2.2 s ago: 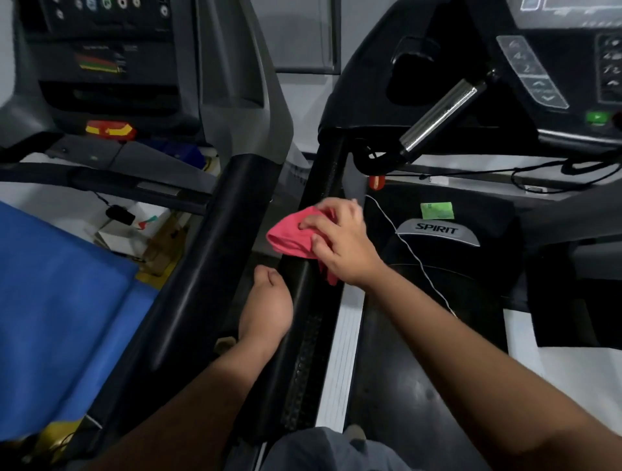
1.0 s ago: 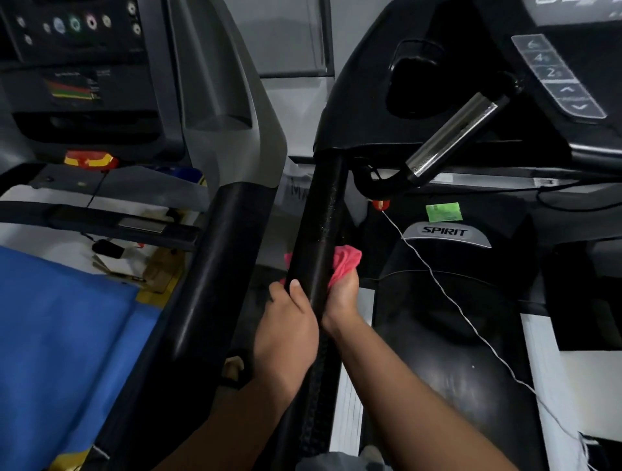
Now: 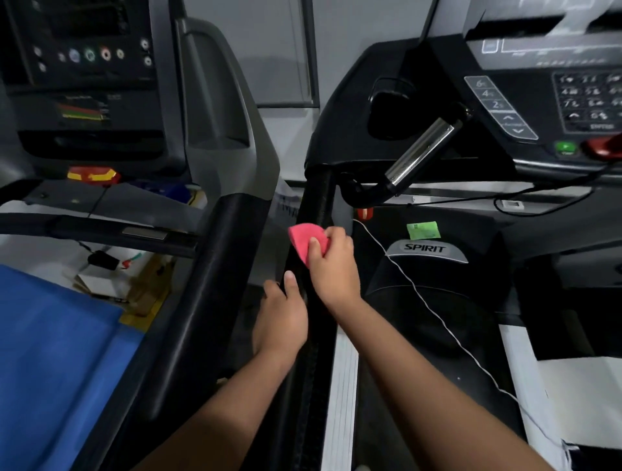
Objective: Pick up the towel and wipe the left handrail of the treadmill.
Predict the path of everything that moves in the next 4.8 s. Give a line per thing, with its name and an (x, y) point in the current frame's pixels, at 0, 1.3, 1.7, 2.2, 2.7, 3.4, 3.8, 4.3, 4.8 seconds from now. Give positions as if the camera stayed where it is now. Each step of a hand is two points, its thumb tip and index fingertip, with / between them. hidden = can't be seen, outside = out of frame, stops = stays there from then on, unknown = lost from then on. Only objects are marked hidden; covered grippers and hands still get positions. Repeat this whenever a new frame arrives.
pink towel: (309, 241) (323, 254) (323, 297) (296, 259) (332, 259) (324, 260) (274, 300) (316, 237) (294, 264)
left hand: (284, 271)/(280, 284) (290, 260)/(274, 269) (292, 261)/(272, 268) (286, 261)/(270, 267) (277, 277)/(281, 287) (326, 320)/(294, 301) (312, 325)/(306, 310) (314, 325)/(284, 305) (318, 324)/(308, 310)
right hand: (314, 236)/(321, 233) (323, 245)/(322, 245) (312, 282)/(305, 290) (295, 261)/(297, 254) (301, 233)/(301, 218) (295, 241)/(298, 226) (276, 313)/(274, 288) (274, 254)/(282, 257) (261, 284)/(269, 290)

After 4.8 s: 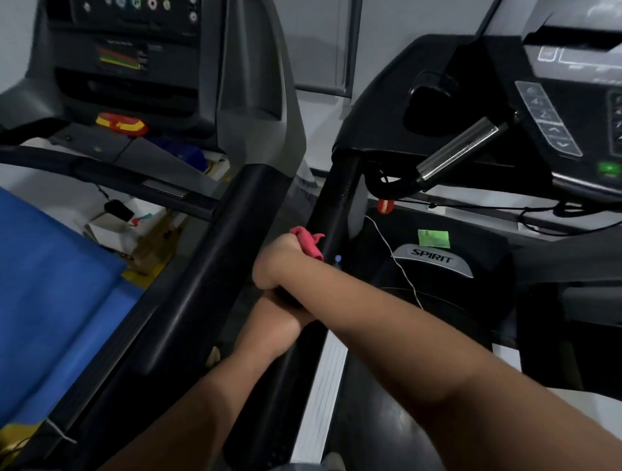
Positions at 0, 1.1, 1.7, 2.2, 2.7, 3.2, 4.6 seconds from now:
pink towel: (308, 244) (311, 254) (320, 232) (344, 256) (348, 237) (292, 237) (330, 218)
left hand: (326, 302)/(316, 289) (313, 295)/(300, 292) (324, 308)/(291, 253) (324, 305)/(297, 259) (320, 236)/(302, 231) (318, 237)/(302, 228) (318, 238)/(303, 239)
right hand: (273, 258)/(279, 265) (252, 263)/(262, 268) (334, 234)/(324, 228) (332, 262)/(328, 258) (340, 239)/(321, 239) (328, 236)/(307, 240) (330, 223)/(326, 213)

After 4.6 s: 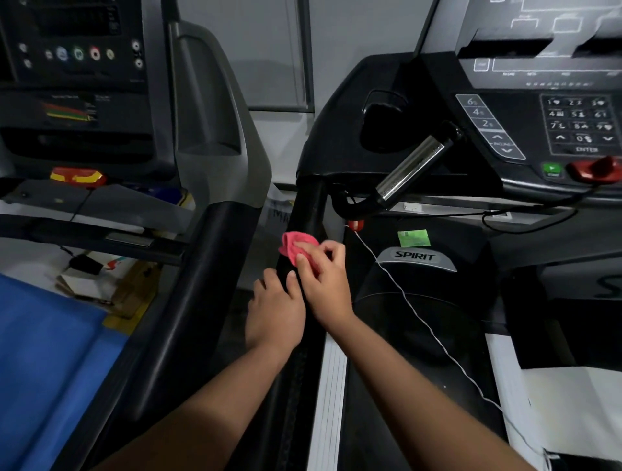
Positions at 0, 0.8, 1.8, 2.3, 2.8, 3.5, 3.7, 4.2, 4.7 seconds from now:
pink towel: (300, 249) (316, 238) (279, 255) (298, 228) (300, 253) (319, 252) (307, 260) (291, 237) (292, 246)
left hand: (290, 272)/(276, 273) (288, 271)/(276, 274) (315, 313)/(299, 304) (316, 309)/(303, 296) (311, 309)/(303, 301) (304, 301)/(301, 298) (310, 308)/(302, 295) (307, 308)/(296, 300) (313, 306)/(304, 293)
right hand: (300, 255)/(296, 244) (293, 223)/(295, 221) (279, 267)/(276, 250) (267, 258)/(277, 255) (241, 265)/(261, 272) (262, 258)/(272, 241) (265, 265)/(258, 239) (302, 212)/(318, 226) (292, 235)/(325, 220)

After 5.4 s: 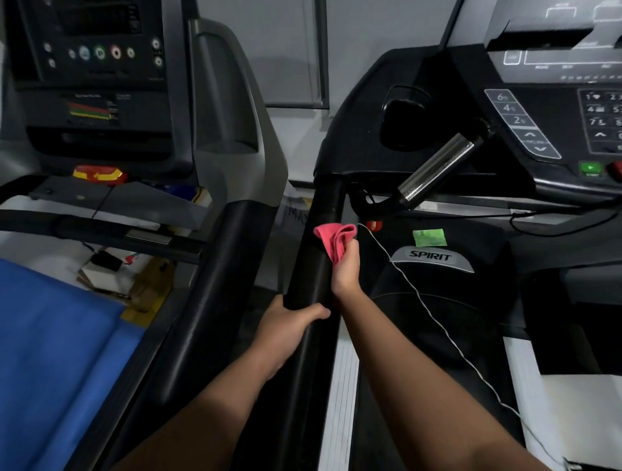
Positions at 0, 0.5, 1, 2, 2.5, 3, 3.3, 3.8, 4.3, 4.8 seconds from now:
pink towel: (335, 240) (304, 256) (342, 251) (310, 262) (312, 247) (312, 252) (315, 238) (323, 249) (331, 231) (307, 271)
left hand: (329, 311)/(309, 301) (334, 310)/(320, 299) (329, 313)/(312, 298) (331, 311)/(316, 296) (331, 313)/(317, 304) (318, 301)/(299, 295) (302, 261)/(299, 272) (302, 257)/(298, 269) (302, 252)/(295, 263) (272, 275)/(278, 259)
right hand: (344, 242)/(333, 248) (301, 246)/(346, 232) (339, 235)/(303, 246) (318, 254)/(344, 242) (304, 241)/(329, 210) (310, 247)/(333, 240) (321, 233)/(341, 219) (325, 244)/(335, 233) (334, 225)/(333, 230) (299, 278)/(334, 252)

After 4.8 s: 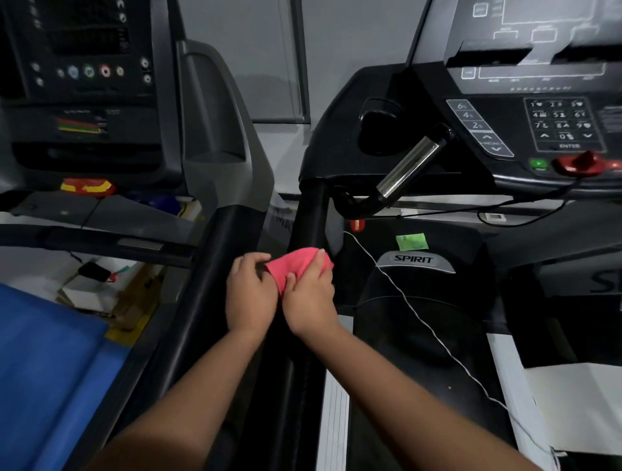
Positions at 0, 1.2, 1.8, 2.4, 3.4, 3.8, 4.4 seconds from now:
pink towel: (296, 266) (298, 249) (284, 293) (297, 260) (303, 233) (307, 219) (310, 214)
left hand: (264, 272)/(269, 256) (224, 268)/(188, 257) (228, 272)/(193, 266) (235, 262)/(197, 259) (234, 260)/(199, 254) stops
right hand: (289, 273)/(321, 248) (258, 302)/(270, 289) (274, 305)/(268, 277) (288, 263)/(316, 229) (288, 231)/(323, 205) (296, 220)/(328, 189) (314, 210)/(319, 186)

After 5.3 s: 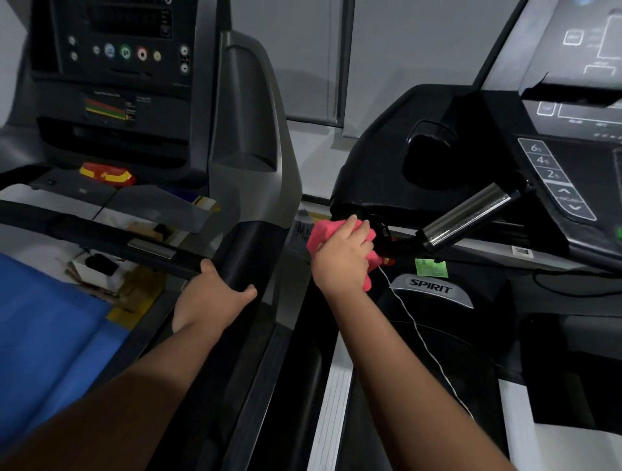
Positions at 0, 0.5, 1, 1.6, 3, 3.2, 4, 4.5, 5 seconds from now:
pink towel: (338, 245) (330, 295) (331, 240) (324, 263) (350, 225) (355, 230) (352, 229) (343, 222) (358, 251)
right hand: (328, 242)/(360, 213) (297, 311)/(305, 265) (304, 275)/(308, 252) (299, 275)/(303, 257) (316, 237)/(320, 213) (313, 238)/(316, 224) (337, 241)/(364, 214) (334, 231)/(353, 200) (351, 236)/(360, 222)

